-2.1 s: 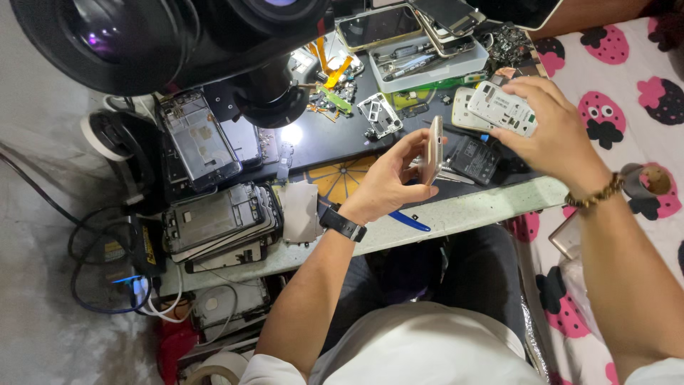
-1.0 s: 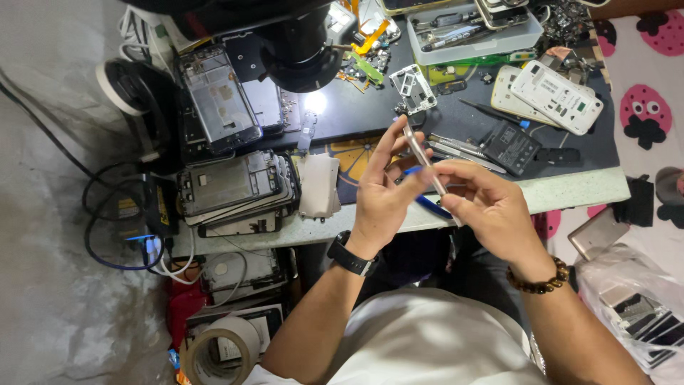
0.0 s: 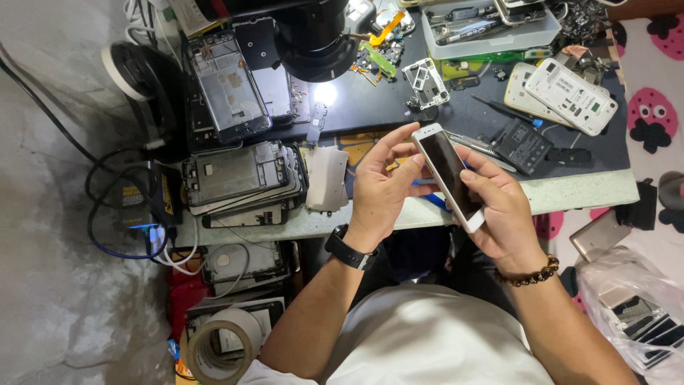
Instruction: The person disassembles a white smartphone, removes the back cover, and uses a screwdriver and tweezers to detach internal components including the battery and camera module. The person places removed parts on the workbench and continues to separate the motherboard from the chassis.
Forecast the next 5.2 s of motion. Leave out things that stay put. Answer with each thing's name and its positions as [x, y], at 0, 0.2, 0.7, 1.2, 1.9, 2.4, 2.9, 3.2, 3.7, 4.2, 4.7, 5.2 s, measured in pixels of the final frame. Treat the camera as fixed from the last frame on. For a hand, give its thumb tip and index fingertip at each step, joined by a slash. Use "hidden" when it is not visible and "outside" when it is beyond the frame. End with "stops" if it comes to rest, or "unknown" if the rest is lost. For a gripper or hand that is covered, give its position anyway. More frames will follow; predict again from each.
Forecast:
white smartphone: [450, 178] [450, 178] [451, 176] [456, 176] [453, 179] [464, 179] [483, 170] [467, 169] [466, 172] [469, 175] [478, 188] [494, 187]
left hand: [419, 158]/[417, 124] [419, 160]/[417, 124] [421, 163]/[417, 126] [428, 169]/[425, 130] [414, 154]/[420, 141] [422, 169]/[425, 151] [417, 171]/[431, 148] [441, 178]/[443, 152] [438, 176]/[441, 157] [436, 177]/[439, 140] [436, 181]/[446, 159] [447, 196]/[455, 171]
right hand: [465, 172]/[450, 150] [465, 174]/[452, 152] [465, 174]/[461, 144] [473, 170]/[477, 144] [468, 175]/[470, 151] [443, 205]/[481, 146] [455, 202]/[491, 142] [446, 201]/[472, 145] [437, 199]/[473, 146] [441, 198]/[488, 149] [451, 215]/[493, 164] [468, 212]/[512, 158]

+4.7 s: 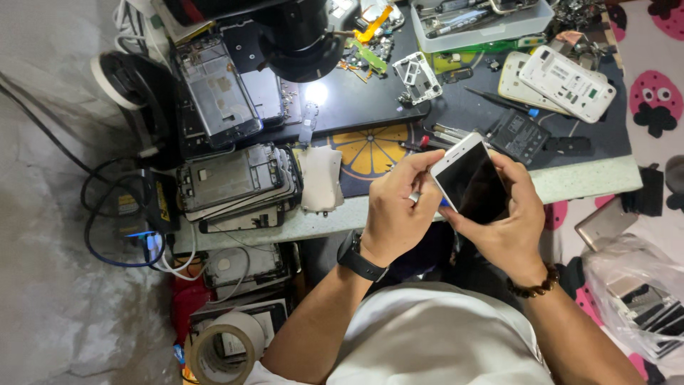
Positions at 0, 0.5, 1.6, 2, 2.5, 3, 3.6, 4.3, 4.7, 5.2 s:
white smartphone: [471, 182] [488, 180] [419, 183] [415, 181] [422, 187] [426, 194] [398, 201] [381, 194] [388, 193] [386, 188]
left hand: [429, 176]/[437, 154] [440, 191]/[448, 165] [393, 176]/[431, 145] [415, 198]/[431, 155] [408, 194]/[423, 165] [404, 202]/[422, 173] [418, 207]/[417, 190] [402, 195]/[402, 184] [400, 194]/[405, 177] [387, 187]/[395, 165]
right hand: [446, 209]/[487, 156] [464, 206]/[505, 149] [442, 166]/[439, 134] [439, 173]/[445, 148] [443, 181]/[452, 160] [446, 191]/[458, 172] [423, 214]/[453, 198] [399, 210]/[414, 198] [409, 204]/[424, 189] [407, 190]/[419, 182]

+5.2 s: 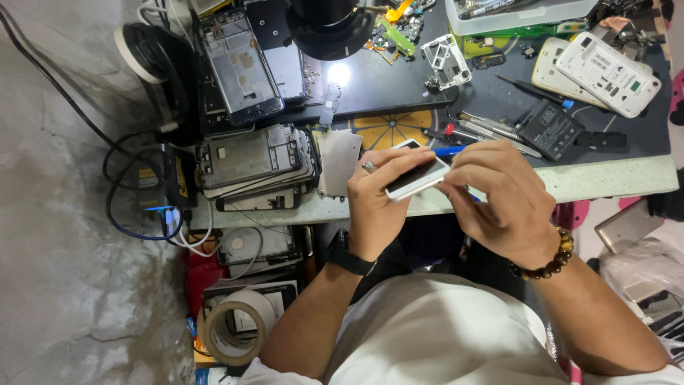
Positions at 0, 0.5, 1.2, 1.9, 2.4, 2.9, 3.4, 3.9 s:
white smartphone: [416, 174] [414, 162] [426, 150] [438, 151] [434, 152] [425, 153] [425, 144] [424, 145]
left hand: [414, 173]/[427, 151] [416, 160]/[428, 138] [429, 159]/[439, 134] [414, 166]/[419, 150] [410, 164]/[416, 151] [404, 169]/[412, 151] [407, 168]/[412, 138] [425, 168]/[420, 125]
right hand: [438, 178]/[455, 169] [434, 167]/[442, 151] [450, 143]/[461, 127] [462, 144]/[474, 123] [466, 136]/[461, 127] [451, 137]/[442, 124] [445, 150]/[434, 140] [449, 173]/[440, 155]

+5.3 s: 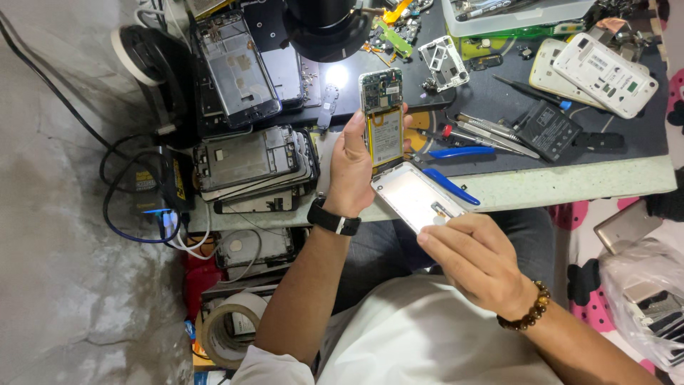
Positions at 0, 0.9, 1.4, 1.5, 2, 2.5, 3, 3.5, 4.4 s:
white smartphone: [383, 121] [392, 122] [400, 112] [395, 109] [383, 105] [383, 105] [396, 103] [388, 100] [405, 106]
rose-gold phone back cover: [419, 202] [421, 207] [418, 199] [415, 197] [419, 192] [440, 186] [453, 186] [452, 186] [442, 194]
left hand: [357, 108]/[396, 101] [365, 114]/[400, 114] [382, 145]/[389, 132] [378, 141]/[386, 128] [371, 138]/[382, 124] [376, 137]/[382, 124] [390, 137]/[395, 122] [385, 134]/[388, 121] [395, 137]/[400, 123]
right hand: [437, 250]/[426, 232] [436, 266]/[423, 240] [422, 252]/[404, 234] [416, 252]/[400, 233] [444, 254]/[423, 233] [475, 219]/[460, 213] [492, 215]/[477, 213] [466, 218]/[495, 157] [480, 222]/[457, 194]

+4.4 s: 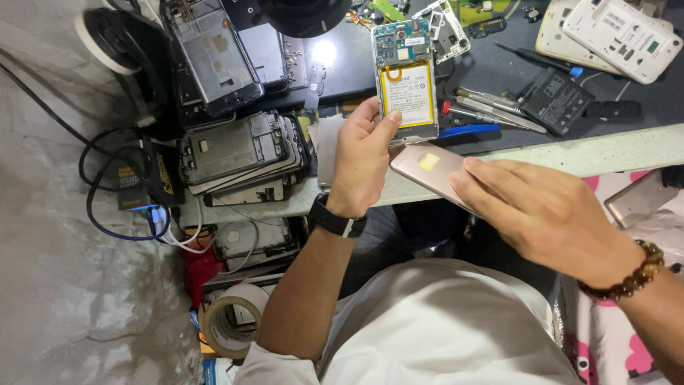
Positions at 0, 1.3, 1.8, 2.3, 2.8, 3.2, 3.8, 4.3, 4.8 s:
white smartphone: [406, 81] [399, 121] [395, 121] [392, 124] [403, 147] [410, 154] [418, 160] [418, 160] [406, 158]
rose-gold phone back cover: [447, 178] [543, 68] [511, 77] [492, 54] stops
red-capped screwdriver: [482, 117] [482, 117] [482, 117] [482, 117] [482, 117] [482, 117] [457, 108] [465, 89] [538, 67]
left hand: [396, 116]/[401, 100] [389, 154]/[384, 120] [386, 155]/[381, 122] [375, 157]/[375, 121] [378, 165]/[383, 139] [384, 168]/[389, 148] [387, 174]/[395, 153] [388, 175]/[396, 153] [384, 169]/[388, 147]
right hand: [489, 205]/[463, 177] [566, 67]/[594, 41] [478, 132]/[529, 85] [457, 169]/[464, 158] [458, 169]/[470, 154] [468, 147]/[475, 139] [457, 114]/[465, 111] [465, 97]/[469, 93] [550, 57]/[562, 51]

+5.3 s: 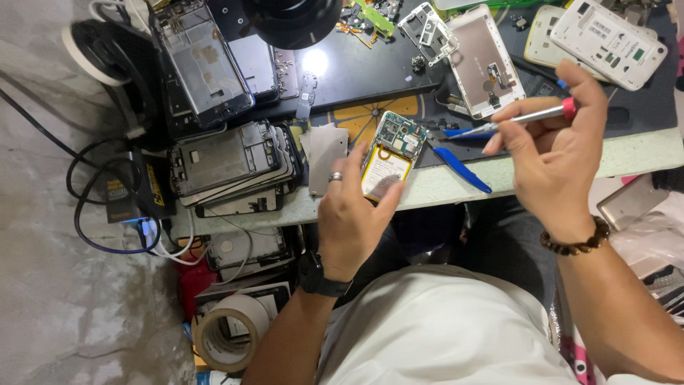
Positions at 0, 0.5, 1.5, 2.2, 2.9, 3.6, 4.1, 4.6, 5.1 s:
white smartphone: [391, 158] [387, 157] [351, 146] [329, 148] [382, 182] [416, 160] stops
red-capped screwdriver: [520, 120] [521, 140] [454, 196] [404, 153] [386, 87] [504, 113] [470, 110] [446, 107] [422, 112]
blue-handled cutters: [454, 149] [454, 149] [433, 160] [382, 113] [333, 60] stops
left hand: [398, 186]/[362, 144] [396, 186]/[360, 145] [367, 176]/[321, 132] [350, 179]/[296, 140] [382, 213]/[356, 165] [409, 192]/[409, 142] [404, 185]/[410, 147] stops
right hand: [507, 124]/[559, 74] [507, 147]/[501, 140] [441, 191]/[448, 185] [407, 145]/[400, 131] [369, 78]/[375, 71] [488, 126]/[519, 78] [457, 126]/[471, 82] [439, 128]/[445, 83] [427, 134]/[438, 115]

